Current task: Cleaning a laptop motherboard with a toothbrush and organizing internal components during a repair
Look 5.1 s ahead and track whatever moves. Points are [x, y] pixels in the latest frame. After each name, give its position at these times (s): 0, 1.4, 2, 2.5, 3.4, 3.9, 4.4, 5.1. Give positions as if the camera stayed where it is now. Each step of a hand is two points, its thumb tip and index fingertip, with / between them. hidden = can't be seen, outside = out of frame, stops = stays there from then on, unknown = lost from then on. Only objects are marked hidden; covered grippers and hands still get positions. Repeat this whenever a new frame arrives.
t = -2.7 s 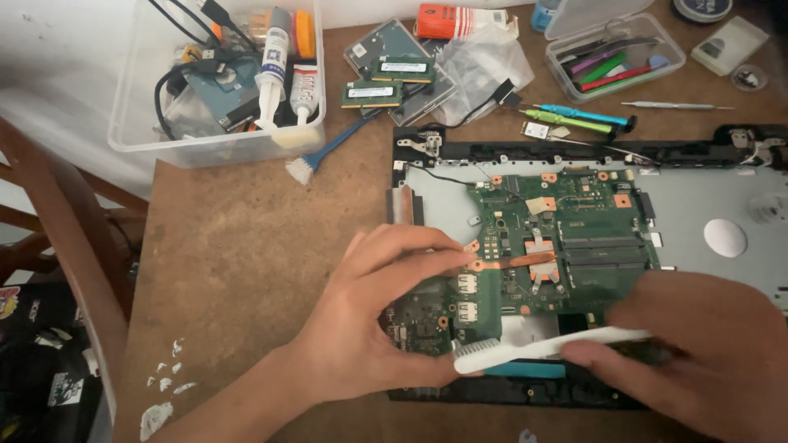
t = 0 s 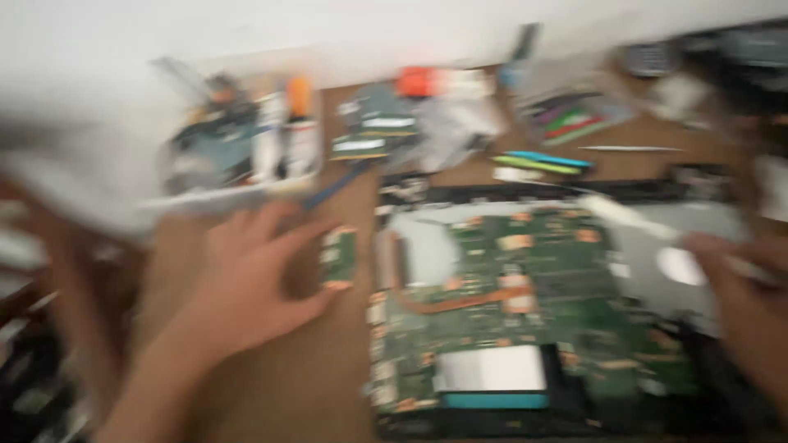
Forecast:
white toothbrush: [665, 234] outside outside [592, 354] [571, 403] [597, 384] [549, 369] [567, 358]
small green SD card reader board: hidden outside outside [507, 383] [467, 357] [462, 361] [460, 370] [461, 376]
left hand: [338, 291]/[336, 229] [325, 267]/[315, 218] [359, 282]/[350, 234] [479, 438]/[477, 339] [461, 402]/[447, 318] [462, 392]/[445, 321] [461, 407]/[452, 333] [462, 408]/[454, 331]
right hand: [692, 242]/[711, 256] outside [715, 202]/outside [525, 407]/[528, 321] [604, 383]/[628, 387] [628, 402]/[686, 389] [579, 370]/[641, 372] [600, 355]/[637, 365]

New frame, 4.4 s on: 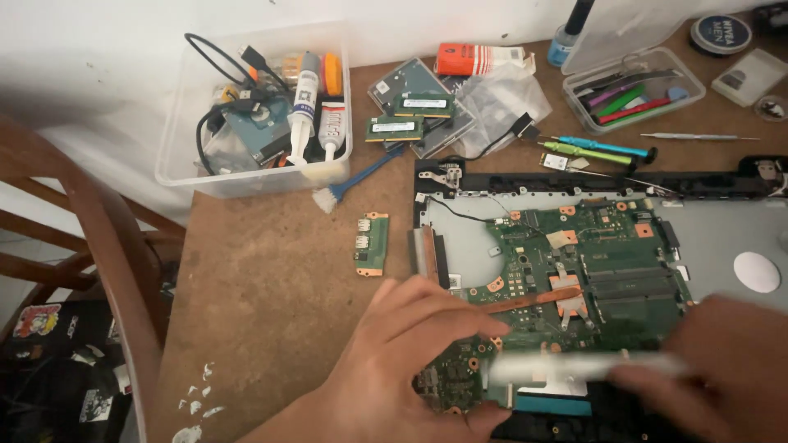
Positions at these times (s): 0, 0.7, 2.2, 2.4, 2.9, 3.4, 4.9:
white toothbrush: [591, 367] [611, 356] [669, 271] [612, 278] [607, 282] [614, 284] [628, 355]
small green SD card reader board: [511, 367] [513, 373] [526, 371] [531, 376] [543, 381] [537, 375] [500, 339]
left hand: [511, 405]/[504, 327] [513, 407]/[506, 325] [526, 410]/[513, 326] [537, 408]/[525, 340] [538, 405]/[530, 345] [519, 393]/[521, 337] [486, 349]/[486, 323]
right hand: [627, 370]/[698, 376] [651, 355]/[692, 368] [646, 399]/[652, 378] [555, 401]/[571, 345] [548, 410]/[611, 379] [558, 404]/[610, 382] [656, 371]/[700, 389]

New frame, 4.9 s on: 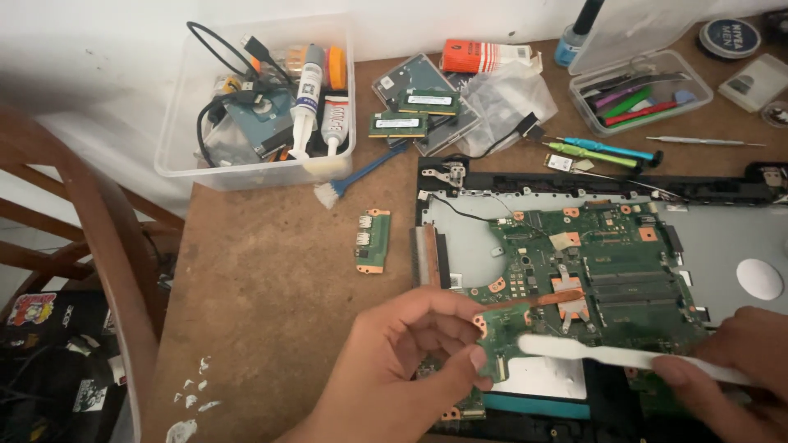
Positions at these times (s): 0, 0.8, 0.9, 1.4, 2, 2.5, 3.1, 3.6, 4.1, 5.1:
white toothbrush: [628, 358] [624, 358] [601, 373] [589, 369] [616, 298] [638, 289] [622, 401] [672, 350] [589, 420] [624, 390]
small green SD card reader board: [502, 342] [504, 349] [504, 350] [505, 351] [542, 408] [548, 405] [532, 404] [530, 410] [534, 406] [542, 412]
left hand: [488, 352]/[488, 325] [487, 361]/[485, 332] [491, 365]/[487, 333] [495, 373]/[489, 344] [523, 416]/[522, 397] [526, 439]/[530, 350] [527, 435]/[516, 354] [525, 437]/[520, 367] outside/[520, 358] [537, 433]/[528, 369]
right hand: [657, 375]/[700, 393] [650, 376]/[710, 403] [635, 381]/[638, 359] [633, 378]/[670, 392] [586, 419]/[575, 374] [575, 406]/[650, 393] [664, 399]/[662, 409] [680, 355]/[760, 374] [633, 423]/[659, 384] [662, 386]/[702, 393]

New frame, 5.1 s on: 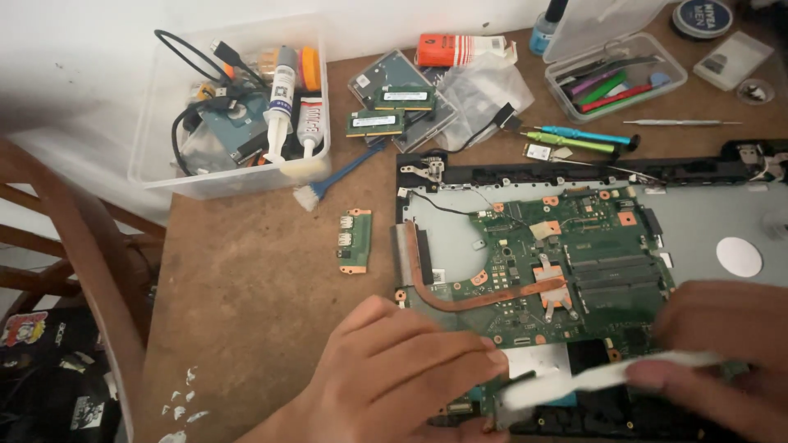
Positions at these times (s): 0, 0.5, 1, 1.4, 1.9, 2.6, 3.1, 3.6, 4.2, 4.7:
white toothbrush: [609, 375] [650, 333] [638, 378] [608, 382] [639, 410] [663, 365] [652, 383] [617, 376] [592, 379] [606, 329]
small green SD card reader board: [515, 400] [504, 385] [492, 378] [495, 377] [499, 386] [485, 369] [476, 348] [470, 347] [479, 341] [468, 327]
left hand: [510, 421]/[501, 358] [503, 399]/[497, 359] [493, 418]/[476, 331] [495, 423]/[475, 337] [476, 423]/[478, 338] [477, 426]/[453, 314] [477, 406]/[437, 305] [476, 400]/[426, 304] [486, 395]/[437, 303] [472, 380]/[431, 294]
right hand: [645, 369]/[686, 373] [668, 345]/[741, 345] [659, 374]/[690, 369] [646, 383]/[674, 375] [660, 410]/[666, 392] [698, 368]/[731, 346] [694, 350]/[703, 374] [657, 382]/[687, 381] [632, 381]/[661, 366] [631, 348]/[676, 349]

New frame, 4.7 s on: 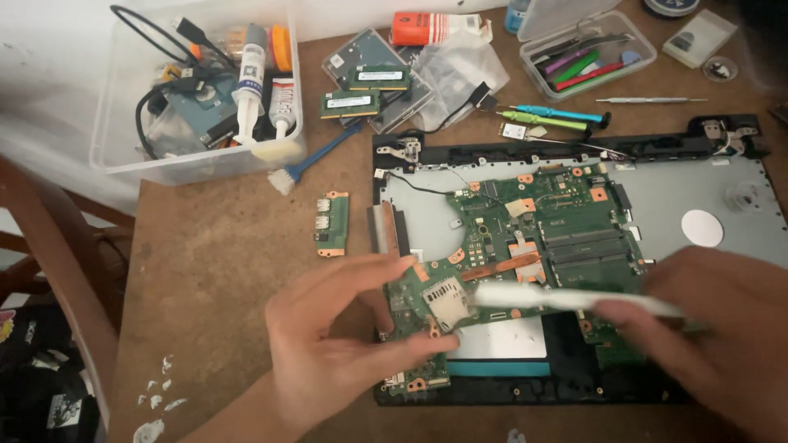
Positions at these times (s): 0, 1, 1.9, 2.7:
white toothbrush: [579, 299] [537, 371] [596, 319] [617, 327]
small green SD card reader board: [443, 299] [482, 350] [483, 369] [480, 370]
left hand: [448, 350]/[406, 268] [475, 392]/[451, 312] [483, 413]/[458, 326] [477, 418]/[450, 329]
right hand: [602, 316]/[644, 315] [569, 366]/[629, 357] [618, 340]/[654, 322] [645, 317]/[679, 340]

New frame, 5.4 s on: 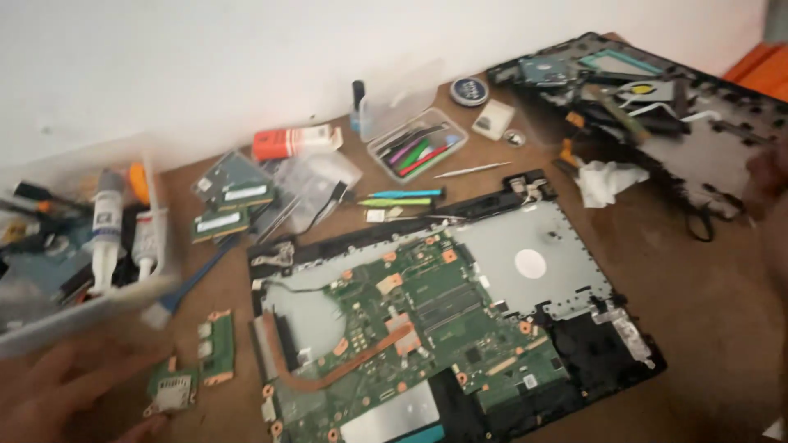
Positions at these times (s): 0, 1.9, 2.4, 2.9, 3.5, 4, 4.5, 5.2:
white toothbrush: hidden [712, 136] [458, 287] [448, 303] [535, 325] [532, 416] [495, 437] [513, 436]
long narrow circuit board with white ribbon cables: [619, 117] [639, 201] [454, 359] [433, 370] outside outside outside outside
left hand: [165, 416]/[160, 346] outside/[294, 408] [411, 393]/[425, 404] outside/[357, 436] outside outside outside/[401, 433] [405, 404]/[444, 393]
right hand: [690, 141]/[745, 187] [720, 304]/[644, 276] [508, 382]/[456, 371] [480, 396]/[493, 396] [480, 425]/[527, 408] outside/[406, 428] outside/[387, 425] [440, 428]/[402, 409]

